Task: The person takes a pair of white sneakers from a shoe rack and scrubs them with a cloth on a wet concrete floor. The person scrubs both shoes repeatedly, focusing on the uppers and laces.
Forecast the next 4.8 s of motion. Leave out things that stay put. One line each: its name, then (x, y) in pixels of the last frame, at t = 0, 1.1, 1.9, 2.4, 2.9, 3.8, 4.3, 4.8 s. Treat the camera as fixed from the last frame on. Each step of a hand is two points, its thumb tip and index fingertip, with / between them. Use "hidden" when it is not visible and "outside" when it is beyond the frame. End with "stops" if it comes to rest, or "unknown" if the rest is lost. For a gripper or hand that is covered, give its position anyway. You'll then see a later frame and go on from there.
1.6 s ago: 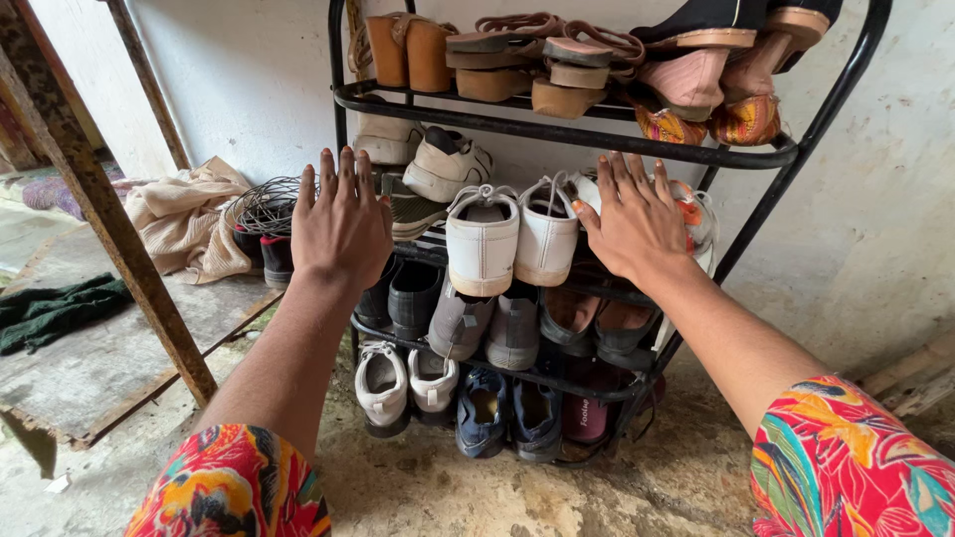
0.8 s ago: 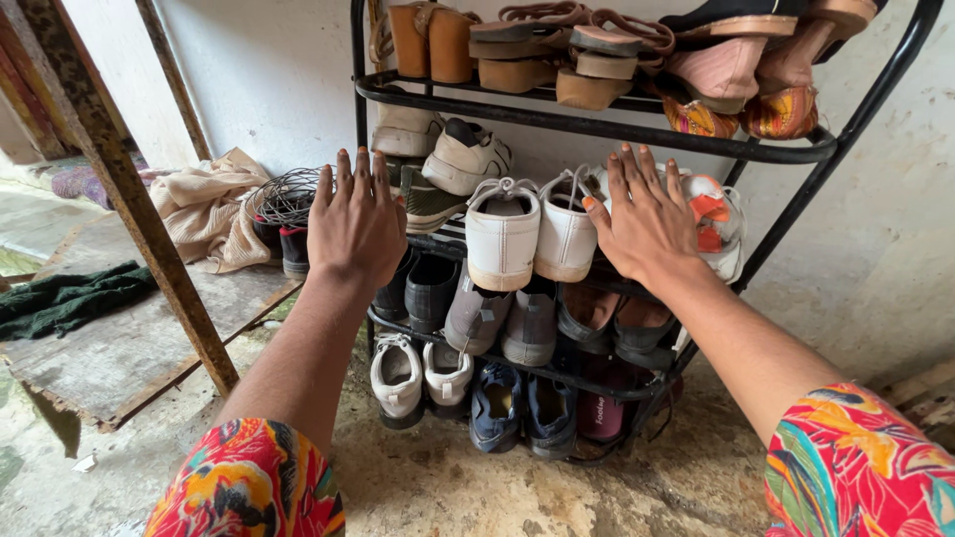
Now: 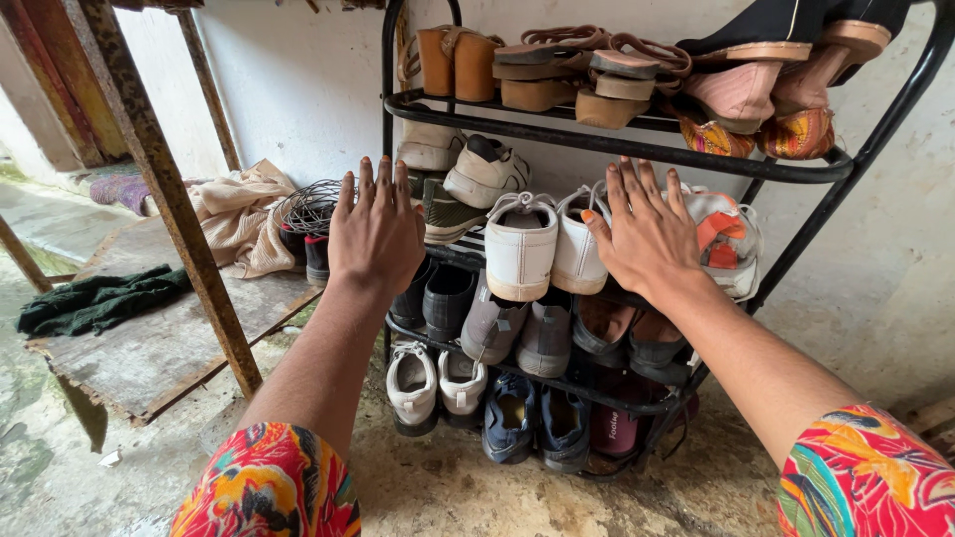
off-white mesh sneaker with black sole: (412, 386) (412, 386) (412, 386) (396, 409) (343, 504) outside outside outside
off-white mesh sneaker with black sole: (463, 383) (463, 383) (463, 383) (460, 394) (430, 480) outside stops
left hand: (416, 206)/(396, 162) (395, 230)/(369, 189) (392, 456)/(366, 396) (377, 448)/(372, 432) outside/(283, 536) outside outside outside
right hand: (590, 216)/(615, 164) (525, 252)/(528, 206) (436, 446)/(424, 393) (443, 430)/(434, 419) outside/(385, 512) outside outside outside

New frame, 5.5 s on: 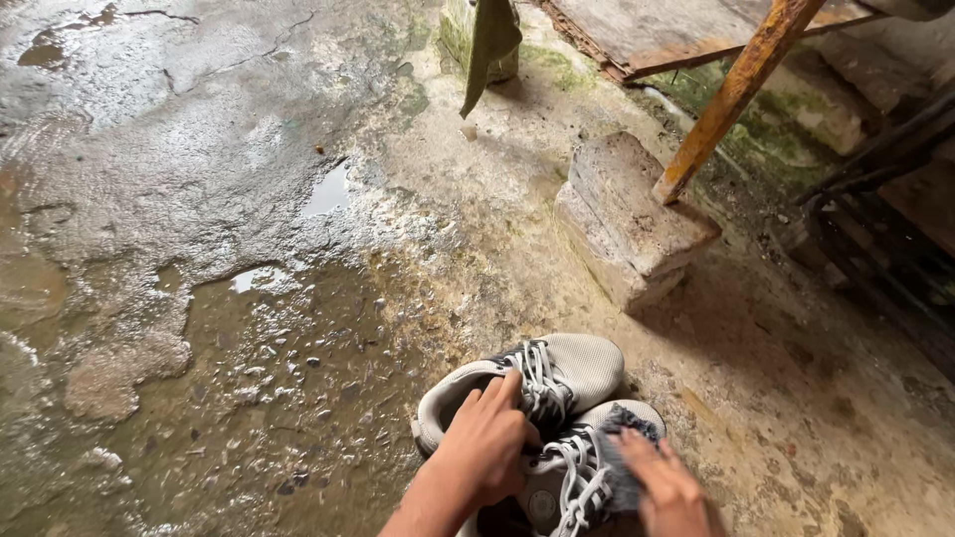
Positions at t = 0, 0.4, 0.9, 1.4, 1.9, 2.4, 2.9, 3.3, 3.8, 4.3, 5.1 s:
off-white mesh sneaker with black sole: (570, 474) (576, 463) (594, 463) (594, 467) (593, 471) (580, 472) (588, 499) (585, 518) (603, 509) (591, 503) (584, 483)
small blue-gray cloth: (624, 447) (620, 462) (658, 425) (651, 439) (656, 434) (621, 426) (621, 430) (613, 450) (570, 499) (587, 479) (652, 423)
left hand: (511, 474)/(538, 452) (529, 460)/(537, 443) (541, 468)/(547, 450) (543, 455)/(554, 430) (547, 463)/(557, 444) (572, 497)/(573, 495) outside outside outside (557, 519)/(549, 534) (547, 481)/(540, 462)
right hand: (675, 480)/(619, 433) (643, 480)/(621, 446) (658, 441)/(635, 421) (630, 446)/(620, 430) (643, 427)/(633, 412) (624, 443)/(604, 434) (642, 432)/(621, 421) (642, 449)/(606, 439) (601, 495)/(557, 482) (616, 502)/(564, 494) (647, 454)/(628, 435)

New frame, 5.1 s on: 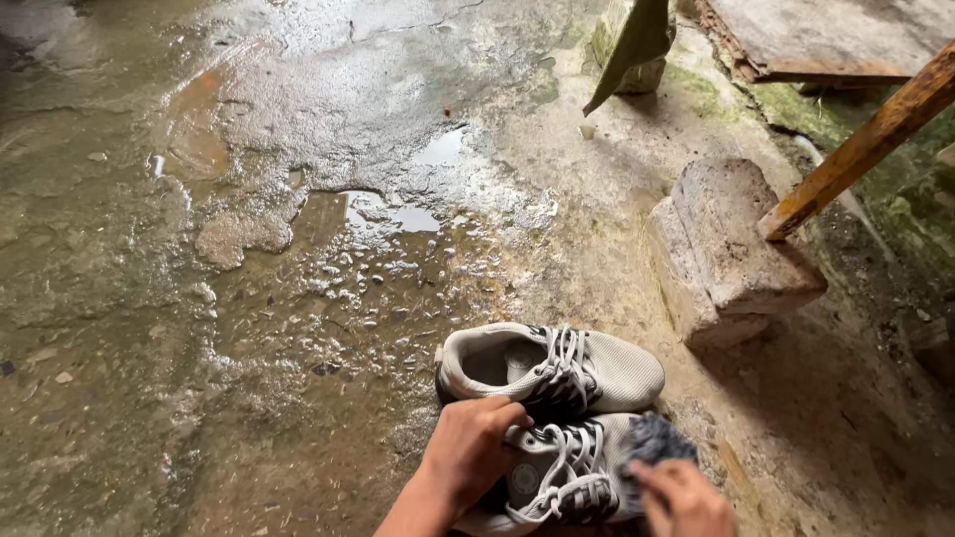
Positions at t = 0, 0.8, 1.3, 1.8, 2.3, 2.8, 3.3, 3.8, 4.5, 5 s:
small blue-gray cloth: (657, 446) (661, 452) (663, 460) (664, 459) (659, 464) (569, 462) (580, 464) (595, 468) (614, 508) (658, 498)
left hand: (524, 446)/(524, 425) (524, 431)/(521, 426) (522, 459)/(519, 415) (547, 529)/(528, 486) (529, 451)/(525, 419) (533, 448)/(524, 419) (523, 445)/(519, 449) (526, 452)/(511, 461) (523, 444)/(499, 452) (522, 447)/(493, 453)
right hand: (646, 491)/(632, 464) (663, 499)/(644, 477) (649, 502)/(647, 484) (658, 489)/(656, 469) (685, 499)/(681, 469) (562, 525)/(535, 481) (589, 507)/(572, 469) (612, 514)/(597, 483) (618, 504)/(633, 497) (671, 503)/(688, 503)

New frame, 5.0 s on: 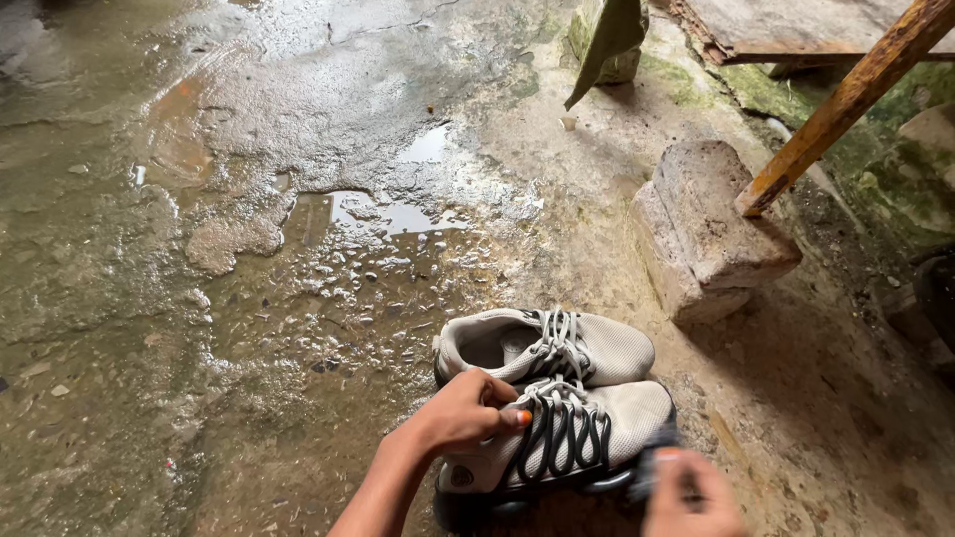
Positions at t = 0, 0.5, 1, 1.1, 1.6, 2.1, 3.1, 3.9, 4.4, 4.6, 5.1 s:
small blue-gray cloth: (654, 462) (629, 484) (663, 424) (658, 448) (661, 423) (524, 500) (586, 456) (556, 429) (581, 430) (588, 442) (624, 438)
left hand: (522, 420)/(494, 429) (521, 419)/(501, 425) (523, 417)/(490, 427) (520, 417)/(504, 420) (524, 415)/(505, 420) (523, 423)/(503, 420) (521, 426)/(509, 416) (516, 423)/(507, 432) (521, 433)/(496, 449) (522, 441)/(508, 454) (525, 438)/(515, 444)
right hand: (666, 466)/(682, 465) (661, 468)/(669, 465) (681, 422)/(691, 415) (664, 435)/(672, 432) (673, 399)/(684, 401) (483, 536)/(479, 524) (585, 483)/(578, 455) (559, 461)/(545, 430) (598, 456)/(588, 440) (591, 451)/(593, 424) (637, 459)/(618, 426)

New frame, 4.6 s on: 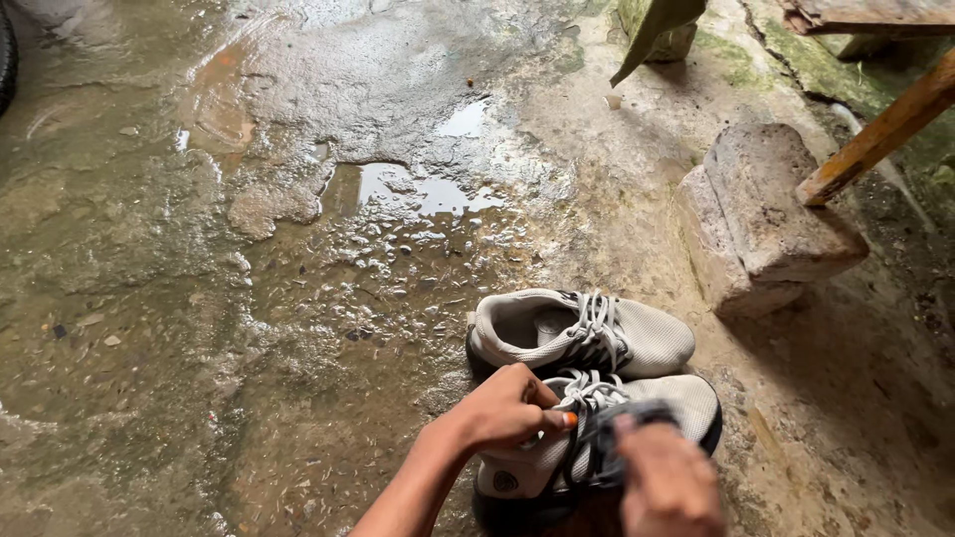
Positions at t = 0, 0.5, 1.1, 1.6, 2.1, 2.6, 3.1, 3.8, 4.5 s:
off-white mesh sneaker with black sole: (594, 440) (598, 441) (607, 432) (639, 442) (635, 446) (644, 474) (627, 472) (659, 489) (629, 472)
small blue-gray cloth: (630, 430) (669, 430) (632, 446) (761, 414) (694, 432) (599, 402) (667, 456) outside (786, 504)
left hand: (563, 422)/(548, 434) (567, 420)/(554, 425) (570, 412)/(550, 426) (602, 485)/(611, 469) (600, 394)/(601, 374) (561, 406)/(567, 382) (565, 407)/(569, 389) (563, 412)/(570, 395) (589, 414)/(583, 371)
right hand: (633, 439)/(637, 413) (681, 452)/(663, 416) (627, 485)/(593, 453) (782, 417)/(787, 401) (713, 439)/(707, 420) (611, 397)/(603, 378) (676, 468)/(663, 439) outside (802, 506)/(797, 477)

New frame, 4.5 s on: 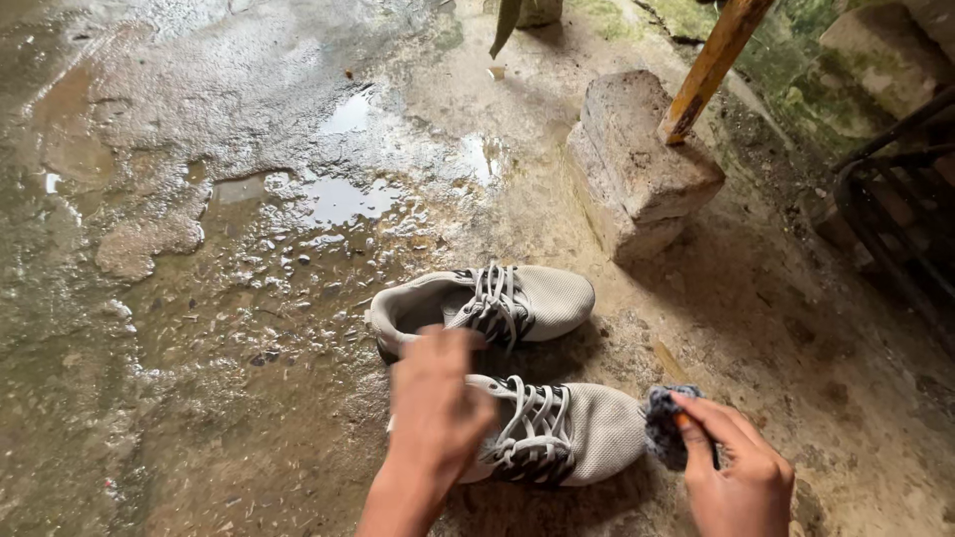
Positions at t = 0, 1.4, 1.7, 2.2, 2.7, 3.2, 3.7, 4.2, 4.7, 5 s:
small blue-gray cloth: (668, 424) (644, 411) (612, 413) (605, 388) (646, 451) (613, 401) (591, 424) (595, 431) (613, 419) (582, 427)
left hand: (480, 386)/(470, 345) (550, 454)/(550, 393) (550, 454)/(552, 391) (554, 455)/(553, 394) (548, 440)/(551, 393) (552, 451)/(550, 391) (554, 447)/(552, 387) stops
right hand: (682, 422)/(674, 398) (652, 424)/(655, 415) (618, 420)/(615, 405) (600, 403)/(595, 382) (656, 422)/(673, 414) (611, 425)/(611, 409) (597, 444)/(588, 425) (612, 447)/(593, 419) (631, 440)/(614, 416) (593, 438)/(589, 419)

